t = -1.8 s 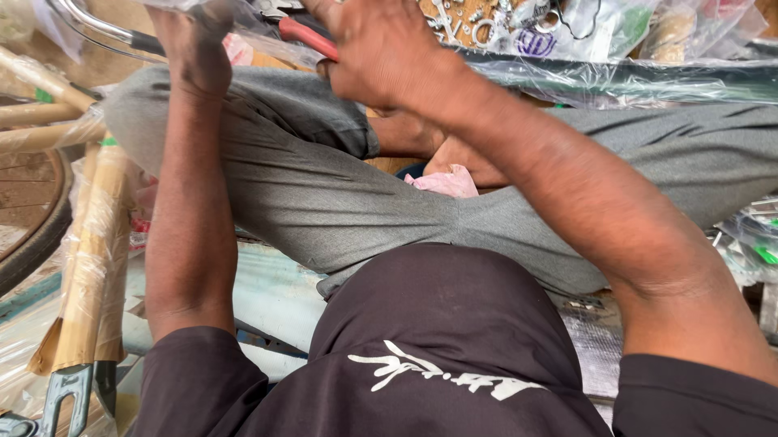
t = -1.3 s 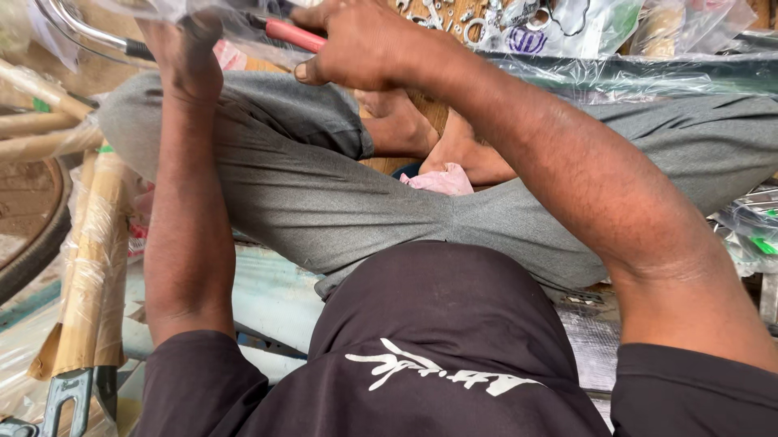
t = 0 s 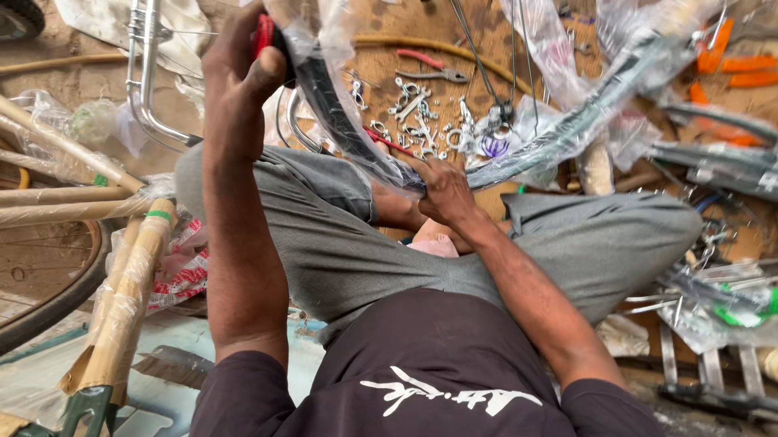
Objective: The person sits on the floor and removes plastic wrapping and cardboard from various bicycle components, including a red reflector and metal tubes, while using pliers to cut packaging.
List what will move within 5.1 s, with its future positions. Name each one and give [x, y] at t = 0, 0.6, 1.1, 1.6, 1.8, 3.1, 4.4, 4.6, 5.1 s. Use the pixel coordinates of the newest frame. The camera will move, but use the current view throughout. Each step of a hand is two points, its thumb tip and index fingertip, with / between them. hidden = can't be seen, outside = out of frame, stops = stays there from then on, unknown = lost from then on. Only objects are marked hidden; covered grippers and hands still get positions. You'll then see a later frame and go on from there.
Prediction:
plastic-wrapped mudguard with red reflector: [407, 180] [359, 2] [367, 78] [319, 75] [295, 87] [388, 80] [385, 45] [384, 44] [382, 85]
left hand: [271, 68]/[277, 15] [312, 58]/[335, 24] [396, 45]/[368, 45] [291, 64]/[278, 35] [258, 83]/[261, 77] [386, 123]/[380, 80] [378, 95]/[368, 60] [384, 77]/[374, 34] [374, 45]/[362, 43]
right hand: [418, 198]/[406, 161] [461, 118]/[458, 84] [477, 155]/[482, 145] [443, 185]/[443, 176] [442, 186]/[442, 178] [422, 160]/[419, 157] [439, 131]/[440, 125] [475, 118]/[477, 111] [630, 226]/[639, 222]

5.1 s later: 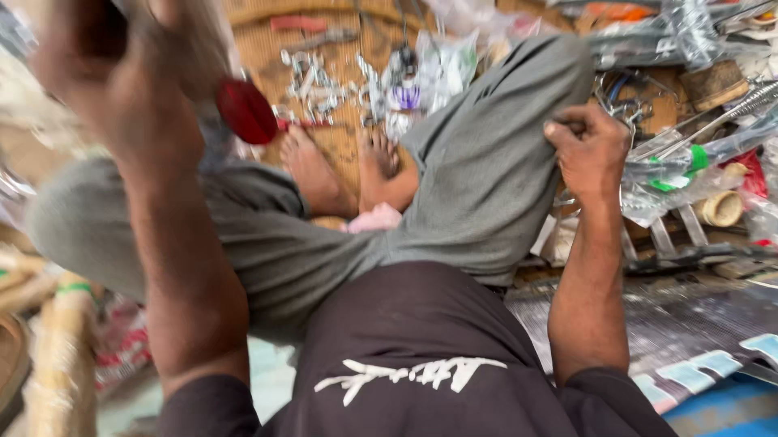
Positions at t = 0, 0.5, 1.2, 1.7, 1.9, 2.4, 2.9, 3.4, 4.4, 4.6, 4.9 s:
plastic-wrapped mudguard with red reflector: [204, 67] [220, 78] [134, 140] [349, 84] [378, 76] [392, 73] [366, 70] [366, 69] [358, 76] [362, 69] [367, 70]
small silver eye bolt: [551, 121] [545, 122] [534, 125] [474, 135] [437, 108] hidden hidden hidden hidden hidden hidden
left hand: [162, 21]/[152, 24] [187, 27]/outside [180, 155]/[128, 93] [338, 141]/[332, 78] [367, 130]/[344, 62] [400, 149]/[359, 78] [394, 111]/[346, 64] [395, 125]/[321, 46] [393, 164]/[327, 69] [387, 141]/[325, 64] [382, 140]/[332, 59]
right hand: [549, 128]/[557, 121] [558, 124]/[552, 117] [527, 136]/[535, 115] [480, 147]/[491, 136] [441, 130]/[451, 119] [422, 116]/[428, 114] [415, 104]/[421, 106] [417, 101]/[420, 105] [410, 104]/[413, 107] [413, 101]/[417, 102] [412, 99]/[416, 99]

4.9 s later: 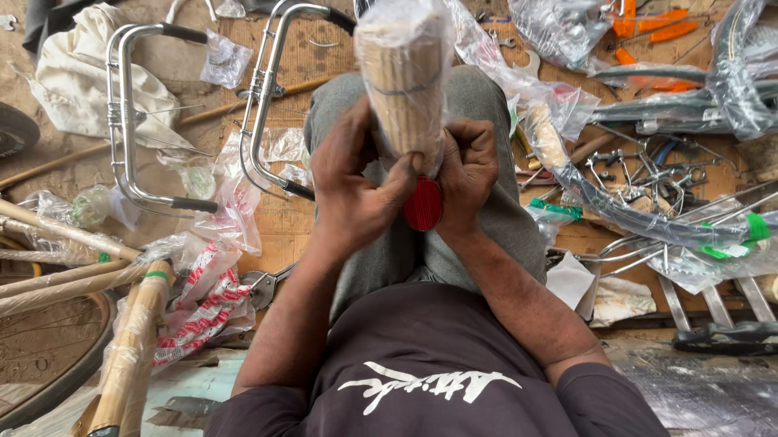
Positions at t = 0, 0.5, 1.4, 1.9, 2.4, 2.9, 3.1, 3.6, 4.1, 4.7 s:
plastic-wrapped mudguard with red reflector: [405, 103] [397, 103] [399, 111] [391, 119] [494, 198] [474, 227] [476, 221] [480, 231] [477, 223] [441, 214]
small silver eye bolt: hidden hidden hidden hidden hidden [614, 219] [644, 241] [638, 216] [544, 227] [479, 178]
left hand: [408, 153]/[376, 89] [413, 157]/[385, 102] [406, 177]/[395, 135] [406, 181]/[401, 131] [541, 240]/[560, 228] [613, 332]/[659, 302] [618, 338]/[653, 311] [616, 305]/[641, 286] [654, 319]/[677, 289] [619, 256]/[618, 212]
right hand: [442, 131]/[446, 132] [437, 132]/[442, 132] [437, 136]/[440, 137] [435, 137]/[438, 139] [592, 216]/[583, 201] [562, 265]/[558, 261] [552, 257]/[547, 254] [549, 255]/[544, 253] [547, 249]/[539, 245] [532, 208]/[517, 196]

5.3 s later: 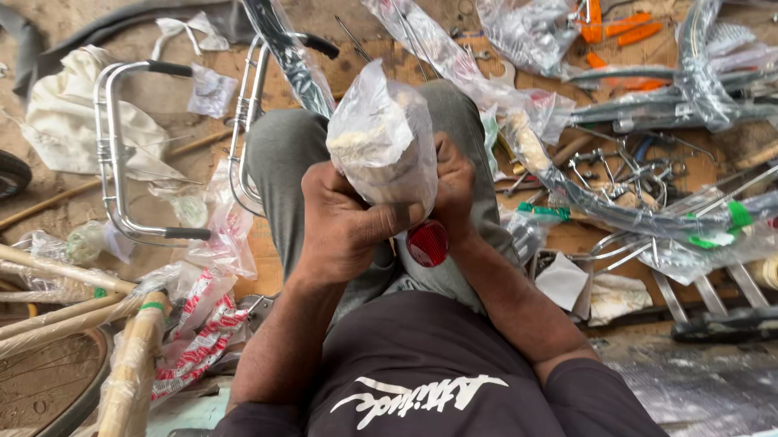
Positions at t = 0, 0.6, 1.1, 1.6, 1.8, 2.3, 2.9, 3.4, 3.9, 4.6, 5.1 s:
plastic-wrapped mudguard with red reflector: [381, 146] [314, 200] [341, 259] [376, 207] [379, 207] [379, 211] [386, 200] [383, 198] [364, 200] [398, 198] [435, 199]
left hand: [419, 207]/[411, 174] [372, 251]/[334, 165] [182, 236]/[88, 197] [136, 207]/[91, 168] [104, 218]/[47, 197] [100, 206]/[98, 199] [203, 227]/[189, 186] [83, 225]/[73, 236] [179, 184]/[143, 173] [212, 174]/[185, 157] [209, 148]/[194, 139]
right hand: [405, 166]/[412, 160] [380, 168]/[392, 164] [335, 202]/[329, 194] [415, 155]/[410, 146] [414, 150]/[411, 142] [408, 158]/[406, 152] [409, 152]/[408, 146] [406, 155]/[405, 149] [383, 162]/[384, 159] [271, 165]/[255, 149] [290, 117]/[286, 113]

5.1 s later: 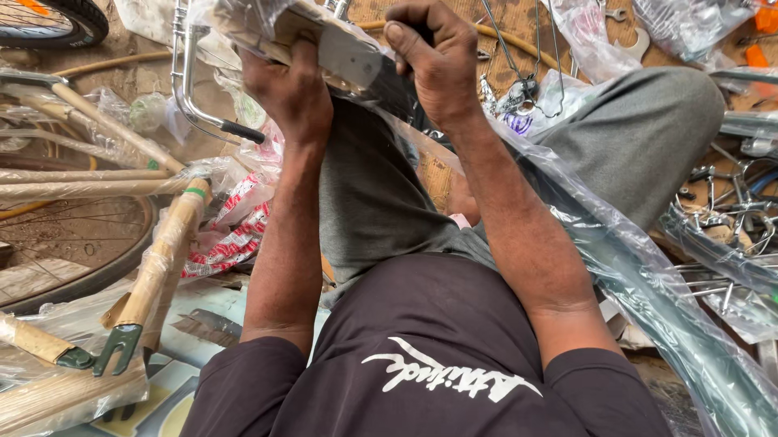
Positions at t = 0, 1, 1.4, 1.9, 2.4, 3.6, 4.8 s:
plastic-wrapped mudguard with red reflector: [511, 164] [521, 173] [516, 170] [516, 171] [527, 174] [523, 175] [496, 167]
left hand: [298, 42]/[287, 29] [304, 25]/[297, 19] [315, 41]/[316, 25] [315, 48]/[325, 42] [310, 51]/[304, 35] [308, 59]/[309, 47] [228, 103]/[234, 90]
right hand: [389, 29]/[385, 24] [387, 43]/[388, 36] [394, 46]/[396, 39] [393, 49]/[395, 44] [394, 46]/[396, 40] [395, 66]/[395, 56] [416, 130]/[418, 115]

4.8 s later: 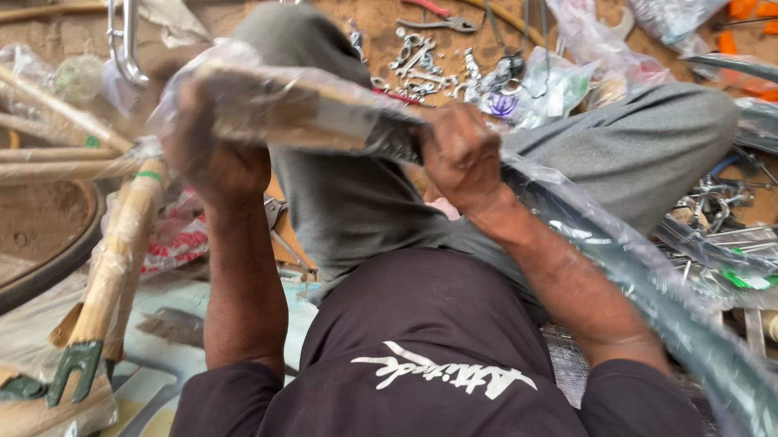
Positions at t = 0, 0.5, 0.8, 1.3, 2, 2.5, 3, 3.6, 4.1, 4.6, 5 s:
plastic-wrapped mudguard with red reflector: [511, 180] [492, 202] [449, 193] [379, 51] [504, 32] [501, 26] [523, 44] [637, 82] [664, 93] [651, 90] [659, 82]
small silver eye bolt: hidden hidden hidden hidden hidden hidden hidden [642, 129] [669, 138] [656, 164] [633, 147]
left hand: [206, 98]/[212, 79] [108, 198]/[179, 128] [203, 243]/[226, 190] [450, 110]/[424, 74] [514, 116]/[504, 28] [517, 83]/[486, 50] [522, 71]/[508, 4] [605, 132]/[623, 78] [608, 154]/[647, 108] [613, 144]/[647, 106] [610, 144]/[647, 99]
right hand: [421, 129]/[424, 114] [290, 164]/[297, 155] [319, 211]/[324, 190] [455, 99]/[457, 84] [553, 95]/[538, 81] [550, 98]/[541, 81] [563, 101]/[564, 84] [636, 141]/[650, 137] [667, 152]/[684, 154] [665, 159]/[672, 159] [637, 156]/[653, 156]

